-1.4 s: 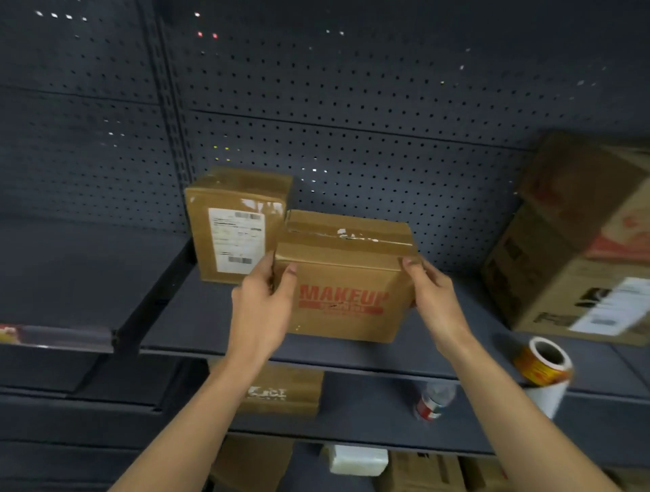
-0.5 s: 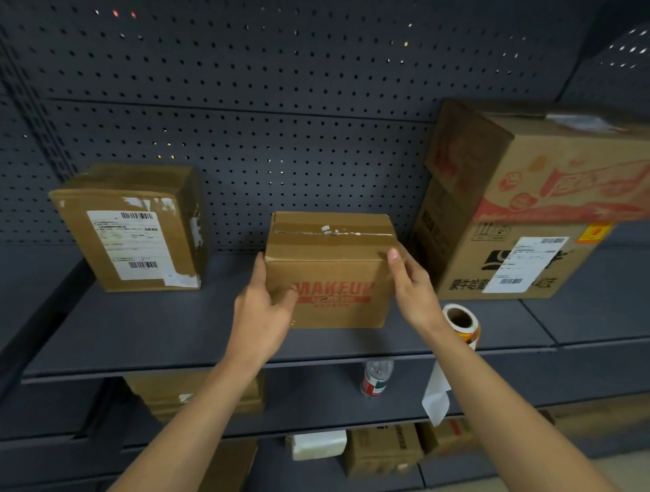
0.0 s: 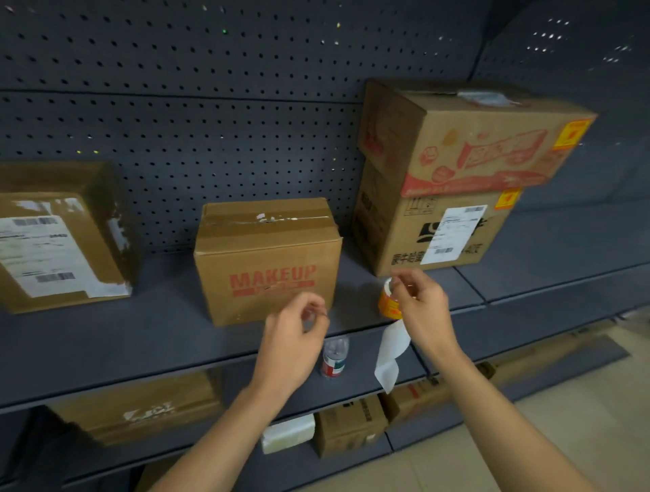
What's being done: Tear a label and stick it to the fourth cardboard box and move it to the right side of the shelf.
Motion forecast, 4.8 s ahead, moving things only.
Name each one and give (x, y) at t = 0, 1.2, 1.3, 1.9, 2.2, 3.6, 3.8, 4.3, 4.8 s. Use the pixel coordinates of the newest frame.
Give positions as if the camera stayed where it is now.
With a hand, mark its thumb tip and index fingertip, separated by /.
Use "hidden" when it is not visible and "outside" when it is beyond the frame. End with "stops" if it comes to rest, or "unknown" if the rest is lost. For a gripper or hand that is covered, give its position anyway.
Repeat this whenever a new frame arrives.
roll of yellow-orange fragile labels: (392, 299) (406, 296) (407, 295) (411, 293) (414, 296) (420, 283) stops
yellow-orange fragile sticker: hidden hidden hidden (449, 307) (448, 292) (337, 282) (334, 275) (328, 259) (326, 255)
left hand: (322, 312)/(327, 309) (412, 315)/(422, 311) (411, 316)/(422, 313) (393, 310)/(405, 308) (397, 313)/(405, 306) (322, 276)/(330, 274) (324, 268)/(319, 262) (305, 253)/(288, 231) (318, 251)/(292, 235)
right hand: (396, 280)/(390, 274) (424, 316)/(419, 313) (427, 316)/(422, 315) (471, 309)/(462, 312) (468, 293)/(462, 292) (352, 275)/(349, 275) (349, 273)/(347, 275) (343, 256)/(342, 260) (340, 250)/(338, 255)

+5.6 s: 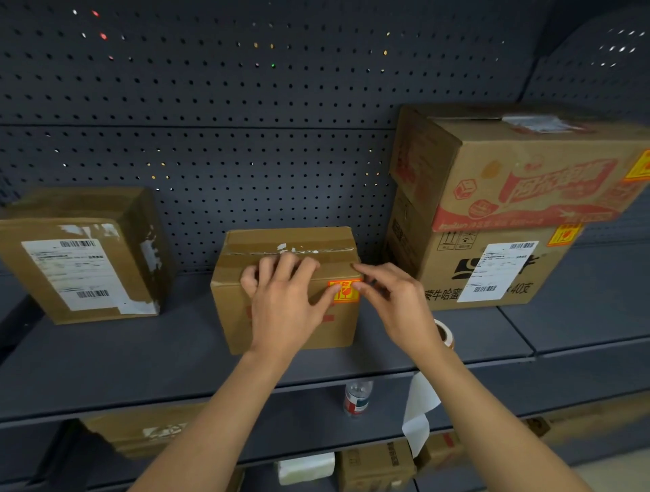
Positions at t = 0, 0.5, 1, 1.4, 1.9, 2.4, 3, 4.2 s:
cardboard box with red MAKEUP print: (286, 287) (286, 287) (286, 287) (286, 287) (290, 287) (293, 285) (293, 285) (272, 281)
left hand: (336, 285)/(312, 271) (333, 301)/(309, 272) (335, 289)/(310, 274) (333, 290)/(310, 276) (335, 298)/(315, 274) (332, 295)/(307, 260) (290, 266)/(268, 246) (298, 314)/(239, 294)
right hand: (356, 284)/(355, 261) (354, 294)/(353, 265) (357, 283)/(354, 266) (358, 289)/(354, 266) (355, 296)/(354, 271) (365, 245)/(376, 226) (351, 267)/(344, 256) (337, 221)/(327, 226)

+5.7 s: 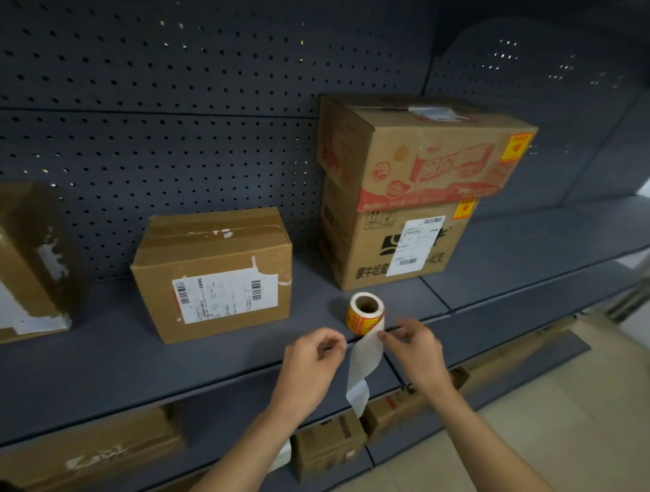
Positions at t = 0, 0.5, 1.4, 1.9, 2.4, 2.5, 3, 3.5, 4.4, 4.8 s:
roll of yellow-orange fragile labels: (365, 313) (383, 305) (373, 305) (368, 309) (362, 313) (362, 317) (371, 311) stops
yellow-orange fragile sticker: hidden hidden (339, 325) (336, 317) (334, 309) (332, 303) (279, 316) (276, 318) (277, 300) (281, 271)
left hand: (343, 343)/(349, 345) (359, 328)/(364, 323) (336, 336)/(343, 341) (328, 348)/(336, 350) (300, 352)/(306, 361) (294, 357)/(301, 362) (260, 324)/(270, 328) (261, 321)/(268, 318) (259, 305)/(267, 297) (249, 271)/(235, 251)
right hand: (382, 330)/(391, 325) (389, 311)/(385, 310) (348, 336)/(343, 323) (346, 339)/(343, 337) (353, 308)/(348, 308) (352, 303)/(346, 300) (297, 313)/(294, 305) (284, 335)/(278, 325) (296, 298)/(291, 300) (299, 272)/(295, 276)

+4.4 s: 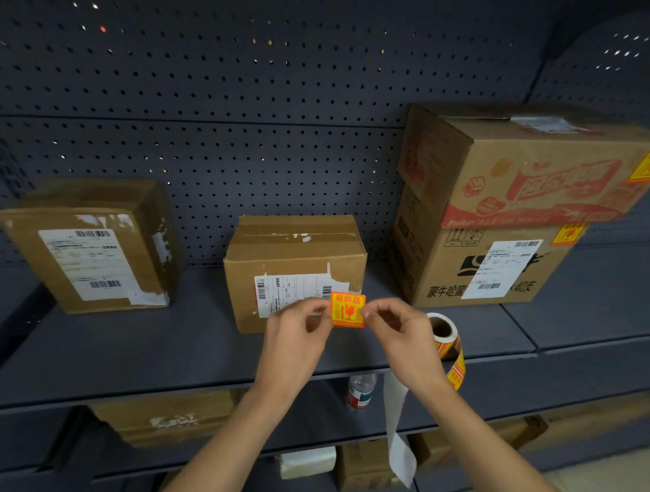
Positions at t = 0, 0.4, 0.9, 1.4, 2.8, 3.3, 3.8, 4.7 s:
yellow-orange fragile sticker: (347, 309) (353, 281) (344, 271) stops
left hand: (330, 311)/(338, 305) (324, 277)/(312, 255) (335, 267)/(320, 251) (336, 264)/(320, 251) (334, 285)/(318, 256) (337, 261)/(322, 257) (332, 268)/(319, 256) (238, 246)/(246, 256)
right hand: (366, 310)/(361, 311) (371, 283)/(367, 287) (361, 273)/(358, 276) (363, 271)/(360, 274) (350, 282)/(356, 255) (359, 262)/(355, 254) (356, 272)/(355, 255) (355, 242)/(342, 251)

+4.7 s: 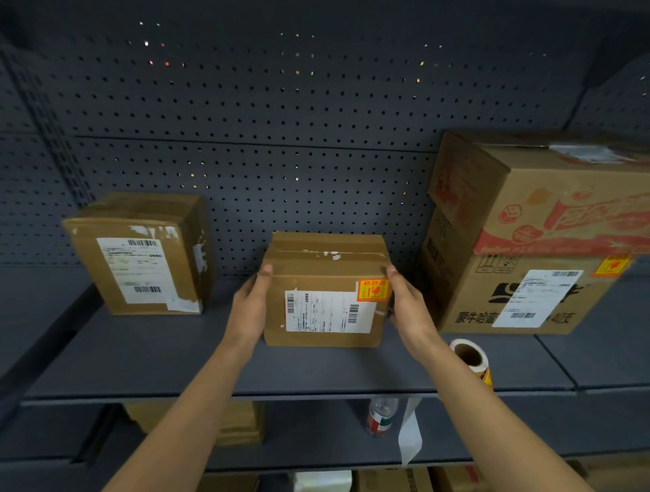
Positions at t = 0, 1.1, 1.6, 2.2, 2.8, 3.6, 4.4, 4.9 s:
cardboard box with red MAKEUP print: (326, 290) (385, 284) (529, 338) outside outside (537, 294) (494, 279) (496, 278)
yellow-orange fragile sticker: (373, 290) (465, 337) outside outside outside outside outside outside
left hand: (271, 262)/(277, 271) (296, 290)/(317, 277) (472, 336)/(476, 309) outside outside outside/(636, 268) (638, 265)/(596, 255) outside
right hand: (384, 263)/(370, 271) (487, 308)/(480, 278) outside outside outside outside outside outside

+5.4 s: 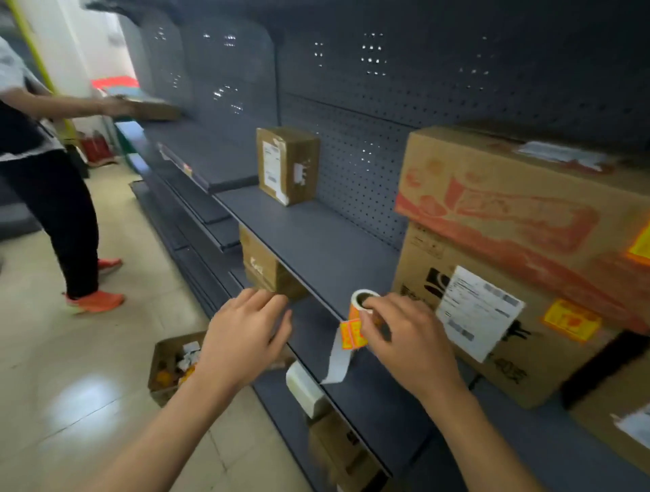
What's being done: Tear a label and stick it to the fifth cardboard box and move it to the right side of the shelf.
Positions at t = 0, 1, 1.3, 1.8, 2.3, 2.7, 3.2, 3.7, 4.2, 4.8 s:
taped brown box with white shipping label: (286, 165) (286, 165) (286, 165) (286, 165) (285, 165) (311, 173) (322, 188) (311, 181) stops
left hand: (287, 313)/(280, 313) (159, 228)/(155, 222) (187, 196)/(183, 191) (225, 170)/(227, 161) (257, 151)/(263, 147) (277, 176)/(284, 154) (292, 199)/(302, 172) (298, 231)/(303, 228) (323, 283)/(332, 286) (324, 292)/(335, 297)
right hand: (368, 309)/(368, 311) (205, 219)/(212, 213) (223, 193)/(228, 188) (267, 171)/(280, 170) (269, 167)/(290, 156) (307, 180)/(317, 172) (327, 209)/(344, 199) (345, 241)/(344, 232) (333, 317)/(342, 306) (341, 303)/(331, 300)

